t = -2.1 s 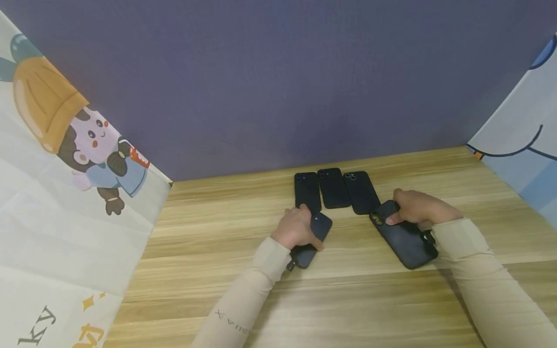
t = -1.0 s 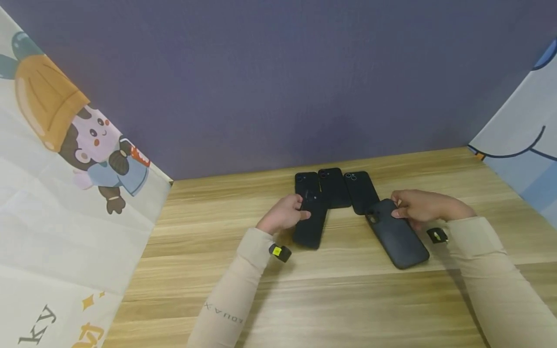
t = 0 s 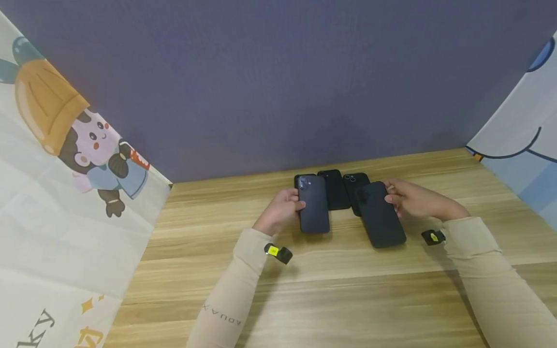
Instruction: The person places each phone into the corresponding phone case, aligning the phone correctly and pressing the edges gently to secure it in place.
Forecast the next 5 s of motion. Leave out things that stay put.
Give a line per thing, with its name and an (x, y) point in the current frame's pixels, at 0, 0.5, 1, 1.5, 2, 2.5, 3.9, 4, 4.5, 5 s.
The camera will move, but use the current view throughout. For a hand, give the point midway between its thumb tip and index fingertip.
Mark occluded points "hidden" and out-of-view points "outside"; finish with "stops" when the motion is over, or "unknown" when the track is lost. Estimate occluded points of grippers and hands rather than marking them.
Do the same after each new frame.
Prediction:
dark blue-gray smartphone: (313, 204) (315, 203) (317, 203) (320, 204) (321, 204) (321, 204) (324, 204) stops
black phone case: (380, 215) (372, 206) (368, 202) (367, 199) (366, 200) (364, 200) (360, 202) (359, 202) stops
left hand: (308, 200) (309, 198) (311, 199) (314, 199) (316, 200) (316, 200) (319, 201) stops
right hand: (388, 192) (386, 186) (381, 182) (381, 181) (379, 182) (378, 182) (373, 188) stops

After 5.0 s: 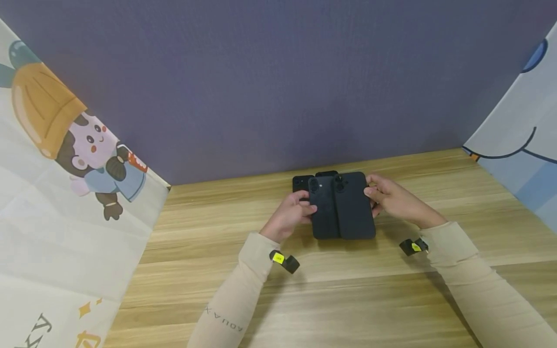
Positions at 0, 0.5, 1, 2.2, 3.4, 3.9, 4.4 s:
black phone case: (354, 206) (353, 207) (351, 207) (347, 210) (344, 212) stops
right hand: (368, 191) (366, 193) (365, 193) (361, 196) (357, 197) stops

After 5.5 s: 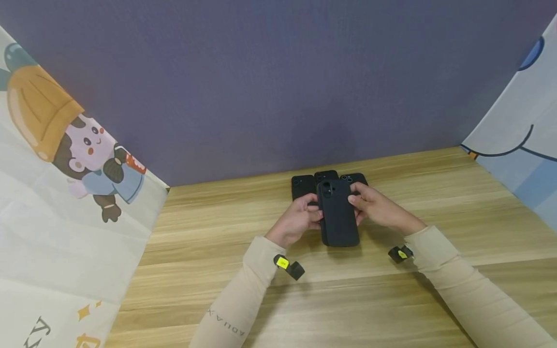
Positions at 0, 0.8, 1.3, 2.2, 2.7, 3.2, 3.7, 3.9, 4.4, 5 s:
black phone case: (339, 213) (338, 211) (337, 211) (336, 214) (334, 215) (332, 216) (330, 212) (326, 210) stops
left hand: (329, 210) (328, 210) (328, 209) (330, 209) (330, 210) (328, 211) (325, 207) (321, 205) stops
right hand: (351, 198) (350, 198) (349, 202) (348, 203) (346, 203) (345, 204) (341, 212) (339, 217) (337, 224) (336, 224)

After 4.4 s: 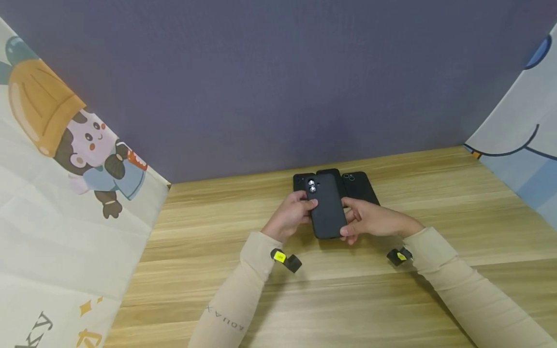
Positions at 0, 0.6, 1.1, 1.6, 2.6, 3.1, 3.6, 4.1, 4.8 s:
black phone case: (326, 206) (327, 206) (330, 212) (335, 219) (336, 221) (337, 222) (336, 220) (333, 215) (334, 215)
left hand: (321, 200) (322, 202) (326, 206) (332, 213) (334, 212) (335, 211) (333, 210) (330, 207) (329, 207)
right hand: (339, 223) (339, 223) (343, 213) (351, 199) (353, 199) (352, 199) (350, 199) (346, 210) (347, 209)

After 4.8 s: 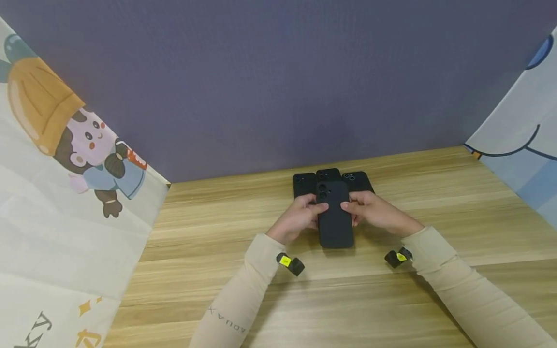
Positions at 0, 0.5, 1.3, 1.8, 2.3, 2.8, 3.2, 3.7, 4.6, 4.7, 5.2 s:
left hand: (330, 207) (323, 196) (319, 195) stops

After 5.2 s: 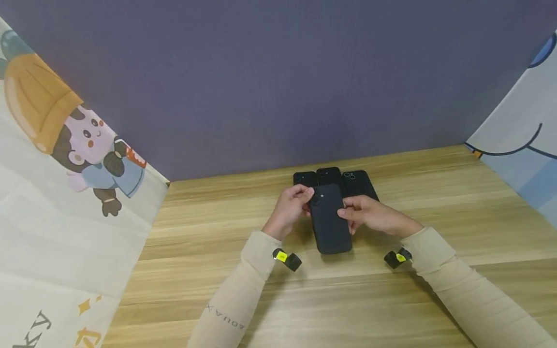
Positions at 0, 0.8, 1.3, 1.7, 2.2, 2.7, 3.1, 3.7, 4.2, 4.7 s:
black phone case: (330, 218) (333, 208) (339, 198) (340, 198) (339, 199) (337, 202) stops
left hand: (318, 194) (324, 199) (332, 216) (334, 221) (332, 223) (329, 227) stops
right hand: (345, 217) (348, 207) (353, 197) (353, 196) (353, 199) (352, 203) (352, 203) (352, 204) (351, 205) (347, 205)

